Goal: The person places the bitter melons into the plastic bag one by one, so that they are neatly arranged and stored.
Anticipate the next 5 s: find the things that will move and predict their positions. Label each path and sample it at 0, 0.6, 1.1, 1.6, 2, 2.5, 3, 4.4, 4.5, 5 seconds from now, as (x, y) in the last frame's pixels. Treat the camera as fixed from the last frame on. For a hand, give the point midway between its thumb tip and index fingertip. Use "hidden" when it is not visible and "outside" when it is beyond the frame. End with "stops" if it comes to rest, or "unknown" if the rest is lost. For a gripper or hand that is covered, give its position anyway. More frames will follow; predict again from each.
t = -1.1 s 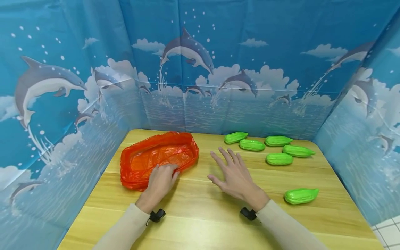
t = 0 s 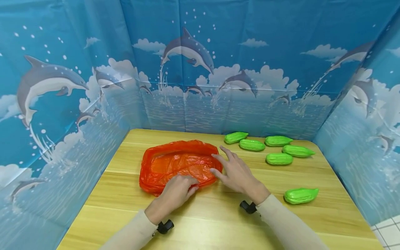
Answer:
red plastic bag: (179, 167) (194, 174) (205, 177) (210, 175) (215, 178) stops
green bitter melon: (301, 196) (301, 196) (301, 196) (301, 196) (301, 196) (301, 196) (301, 196) (297, 191) (297, 190) (294, 186)
left hand: (205, 187) (217, 200) (196, 172) (186, 171) (188, 169) (190, 171) (191, 170) (187, 170) stops
right hand: (217, 163) (231, 171) (242, 173) (244, 176) (252, 179) (251, 176) (268, 168) (296, 185) (295, 184) (293, 182)

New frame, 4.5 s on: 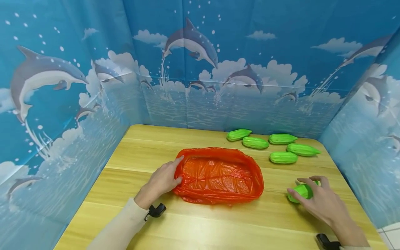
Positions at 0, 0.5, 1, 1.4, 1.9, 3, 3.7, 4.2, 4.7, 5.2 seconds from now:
green bitter melon: (302, 192) (299, 188) (296, 185) (292, 183) (288, 176) (270, 158) (248, 157) (234, 156) (221, 156) (212, 154)
right hand: (300, 184) (298, 182) (295, 180) (291, 179) (286, 173) (268, 157) (248, 156) (235, 154) (223, 151) (214, 148)

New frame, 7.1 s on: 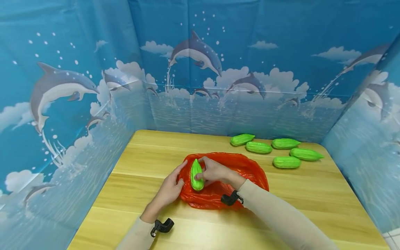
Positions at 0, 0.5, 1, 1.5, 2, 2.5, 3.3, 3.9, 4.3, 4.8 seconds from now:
right hand: (202, 170) (203, 170) (206, 171) (213, 166) (224, 159) (236, 154) (259, 147) (273, 149) (282, 152) (290, 154)

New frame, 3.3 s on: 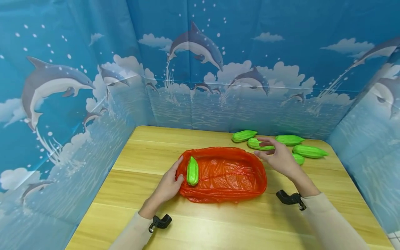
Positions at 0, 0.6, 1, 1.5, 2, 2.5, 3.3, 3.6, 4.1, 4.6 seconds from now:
green bitter melon: (294, 159) (294, 159) (294, 159) (288, 159) (288, 159) (288, 161) (285, 166) stops
right hand: (261, 145) (276, 147) (285, 149) (293, 152) (293, 155) (293, 156) (287, 158) stops

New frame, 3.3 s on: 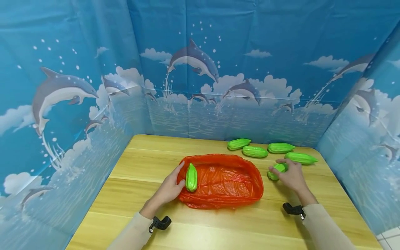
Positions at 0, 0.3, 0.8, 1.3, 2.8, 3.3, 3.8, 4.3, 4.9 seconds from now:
green bitter melon: (277, 171) (276, 172) (276, 174) (276, 172) (275, 162) (269, 161) (257, 159) (246, 160) (236, 162)
right hand: (280, 164) (279, 165) (279, 167) (278, 165) (281, 153) (277, 152) (265, 150) (252, 150) (241, 152)

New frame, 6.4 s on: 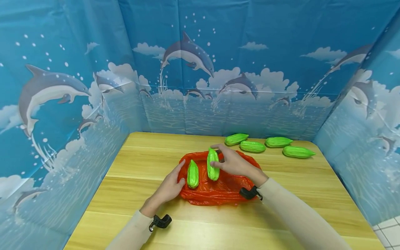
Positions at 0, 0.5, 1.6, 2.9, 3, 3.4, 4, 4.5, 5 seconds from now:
green bitter melon: (213, 165) (209, 168) (206, 174) stops
right hand: (216, 155) (211, 158) (208, 164) (211, 166) (211, 166) (211, 164) (215, 158) (218, 154) (222, 149)

